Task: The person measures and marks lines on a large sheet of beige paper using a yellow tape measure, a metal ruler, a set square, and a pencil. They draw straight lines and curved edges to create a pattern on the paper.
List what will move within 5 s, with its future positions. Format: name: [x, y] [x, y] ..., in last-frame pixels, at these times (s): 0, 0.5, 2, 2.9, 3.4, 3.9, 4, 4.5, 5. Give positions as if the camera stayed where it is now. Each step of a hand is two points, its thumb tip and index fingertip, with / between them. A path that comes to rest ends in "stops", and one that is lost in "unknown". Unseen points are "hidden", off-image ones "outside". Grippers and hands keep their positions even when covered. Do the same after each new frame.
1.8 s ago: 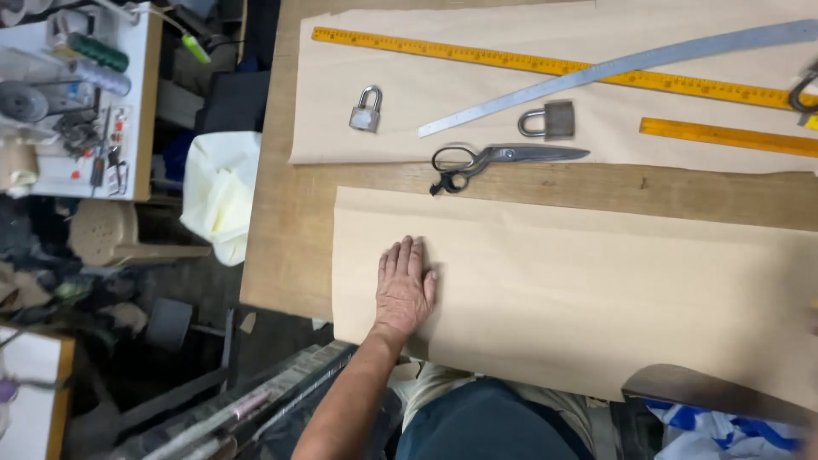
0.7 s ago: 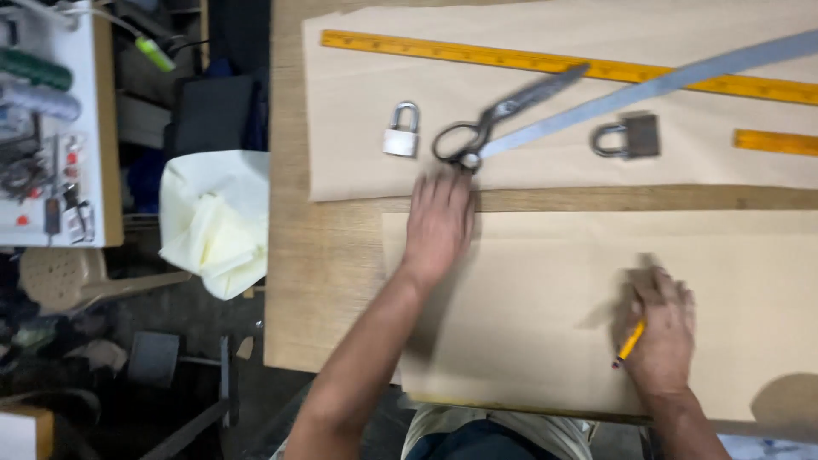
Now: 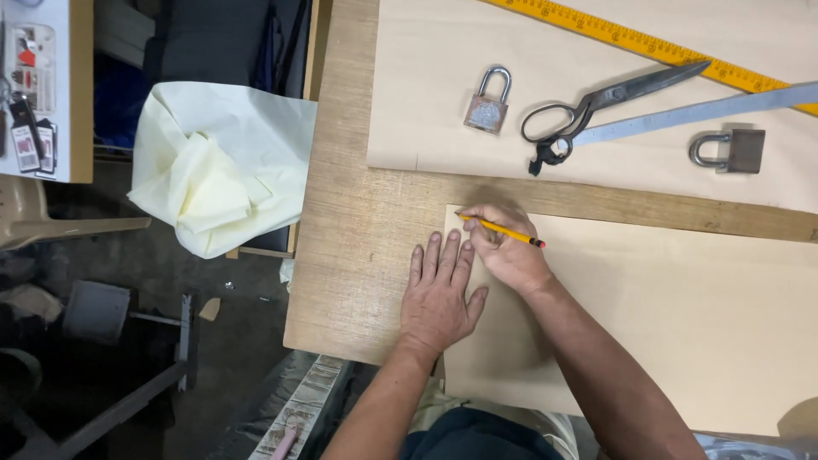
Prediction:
yellow pencil: [501, 230] [501, 225] [811, 322] outside outside stops
yellow and white tape measure: hidden hidden outside outside outside outside outside [738, 321] [638, 257]
left hand: [486, 290]/[470, 244] [486, 290]/[469, 242] [639, 347]/[640, 298] [693, 346]/[677, 301] [682, 343]/[674, 295] outside outside [561, 308]/[553, 305] [508, 251]/[487, 218]
right hand: [473, 219]/[462, 211] [476, 216]/[462, 209] outside outside outside outside outside [766, 329]/[757, 340] [660, 263]/[654, 266]

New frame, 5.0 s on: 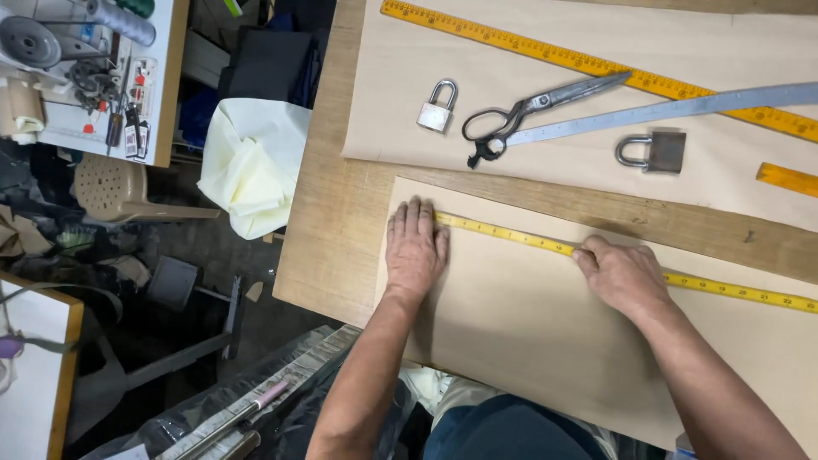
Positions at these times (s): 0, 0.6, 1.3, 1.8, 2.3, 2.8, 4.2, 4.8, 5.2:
yellow pencil: outside outside outside [637, 257] [509, 229] [492, 223] [495, 213] [576, 265] [592, 259]
yellow and white tape measure: [569, 250] [734, 276] [712, 277] [588, 238] [565, 233] [571, 231] [587, 237] [559, 241] [576, 242]
left hand: [446, 234]/[428, 203] [472, 236]/[456, 206] [472, 251]/[456, 223] [448, 227]/[428, 199] [442, 227]/[426, 198] [439, 223]/[427, 196] [438, 224]/[428, 198] [436, 231]/[428, 205] [445, 230]/[431, 198]
right hand: [579, 253]/[584, 259] [649, 281]/[693, 257] outside [625, 263]/[613, 259] [495, 226]/[484, 213] [477, 213]/[466, 202] [479, 206]/[470, 192] [567, 256]/[576, 235] [583, 252]/[588, 236]

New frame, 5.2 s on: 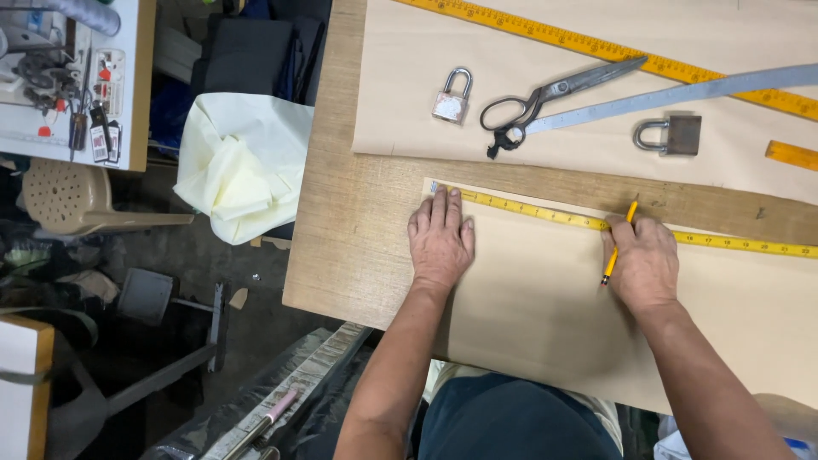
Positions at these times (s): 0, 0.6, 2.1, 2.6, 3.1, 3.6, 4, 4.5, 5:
yellow pencil: [619, 241] [683, 253] hidden outside outside outside outside stops
yellow and white tape measure: [601, 225] [647, 234] [631, 231] [748, 243] [763, 245] [732, 243] [750, 245] [727, 243] [727, 241]
left hand: [470, 221]/[454, 188] [476, 218]/[458, 188] [477, 222]/[462, 192] [486, 211]/[473, 185] [515, 213]/[506, 189] [795, 287]/[810, 255] [804, 297]/outside [801, 299]/[806, 259] [803, 298]/[811, 258]
right hand: [607, 235]/[612, 218] [656, 246]/[674, 235] unknown

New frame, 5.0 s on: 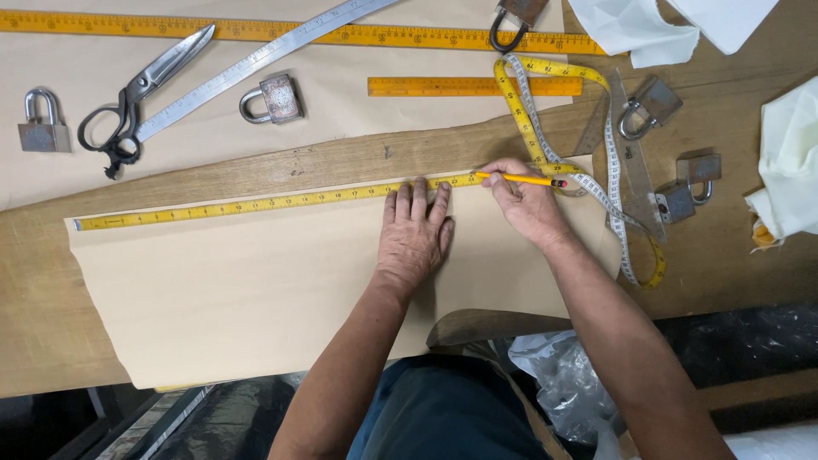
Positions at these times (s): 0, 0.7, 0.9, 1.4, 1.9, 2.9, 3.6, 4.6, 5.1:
yellow pencil: [519, 178] [505, 182] [499, 184] [492, 182] [505, 195] outside [452, 256] [378, 289] [432, 295]
yellow and white tape measure: [377, 190] [375, 189] [372, 189] [372, 190] [435, 176] [698, 104] [652, 144] stops
left hand: [452, 223]/[446, 184] [451, 224]/[437, 189] [451, 224]/[438, 188] [452, 225]/[437, 189] [445, 236]/[434, 193] [371, 289]/[351, 255] [243, 206]/[220, 172] [248, 204]/[243, 158] [271, 243]/[267, 196]
right hand: [494, 180]/[482, 173] [475, 182]/[465, 171] [471, 185]/[459, 174] [469, 181]/[457, 172] [495, 192]/[490, 164] outside [432, 252]/[446, 217] [362, 278]/[384, 254] [410, 280]/[444, 257]

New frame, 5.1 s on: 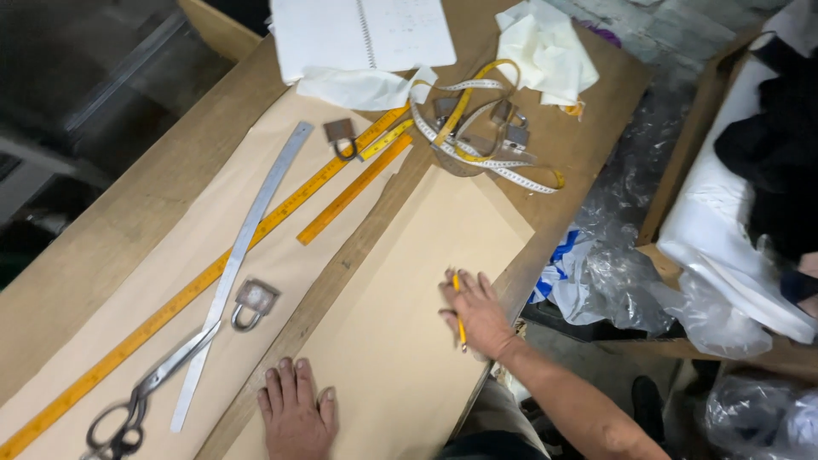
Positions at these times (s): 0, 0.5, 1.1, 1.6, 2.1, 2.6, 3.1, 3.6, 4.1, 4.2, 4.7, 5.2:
yellow pencil: [459, 310] [539, 192] [584, 198] [572, 225] [647, 287] [599, 303] [465, 300] [463, 282] [455, 264] [455, 264] [439, 272] [435, 280]
clear plastic set square: [492, 160] [492, 160] [544, 158] [516, 192] [563, 229] [506, 341] [355, 395] [374, 303] [374, 293] [379, 296] [375, 293] [371, 289]
left hand: [331, 389]/[300, 361] [361, 367]/[342, 346] [538, 185]/[517, 158] [529, 235]/[516, 205] [485, 251]/[465, 222] [452, 336]/[441, 325] outside [485, 367]/[499, 389] [411, 292]/[376, 275] [409, 279]/[370, 273] [404, 280]/[362, 274] [401, 278]/[360, 273]
right hand: [436, 316]/[440, 282] [531, 192]/[534, 174] [574, 186]/[579, 174] [547, 206]/[569, 211] [616, 269]/[618, 273] [573, 303]/[568, 300] [455, 304]/[442, 288] [453, 284]/[439, 279] [442, 273]/[427, 255] [441, 272]/[426, 256] [426, 285]/[408, 270] [426, 292]/[405, 281]

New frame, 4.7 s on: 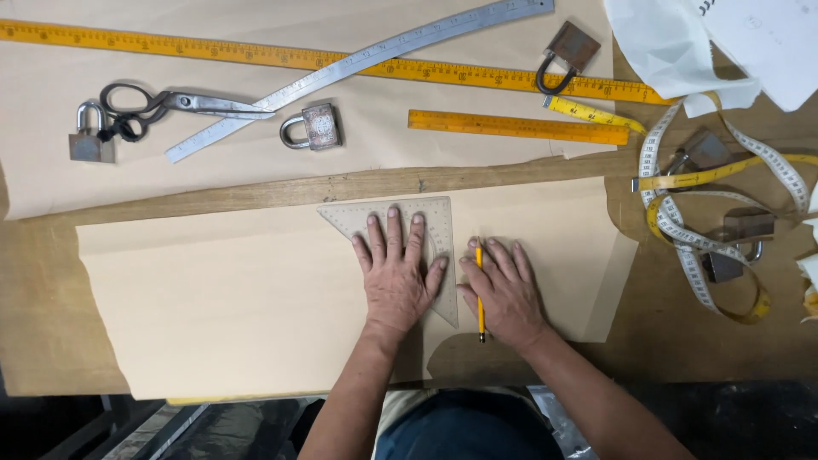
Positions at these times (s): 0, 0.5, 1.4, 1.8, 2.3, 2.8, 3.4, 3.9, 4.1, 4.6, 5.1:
yellow pencil: [481, 291] [469, 292] [470, 291] [469, 292] [490, 255] [476, 234] [537, 344] [487, 321] [482, 315] [473, 310] [239, 355]
clear plastic set square: [412, 240] [411, 232] [405, 232] [402, 233] [406, 233] [406, 237] [405, 241] [292, 272] [178, 289] [144, 291] [109, 300]
left hand: [447, 260]/[420, 214] [446, 254]/[420, 210] [427, 251]/[397, 207] [428, 252]/[396, 207] [442, 259]/[398, 207] [444, 259]/[399, 208] [442, 260]/[398, 210] [308, 274]/[279, 237] [199, 293]/[166, 263] [181, 324]/[143, 293] [191, 427]/[163, 379]
right hand: [458, 286]/[459, 258] [451, 289]/[446, 262] [451, 288]/[450, 266] [451, 286]/[449, 265] [477, 240]/[465, 218] [462, 226]/[451, 203] [518, 339]/[507, 304] [473, 315]/[476, 283] [459, 310]/[477, 283] [451, 308]/[474, 279] [237, 354]/[241, 365]

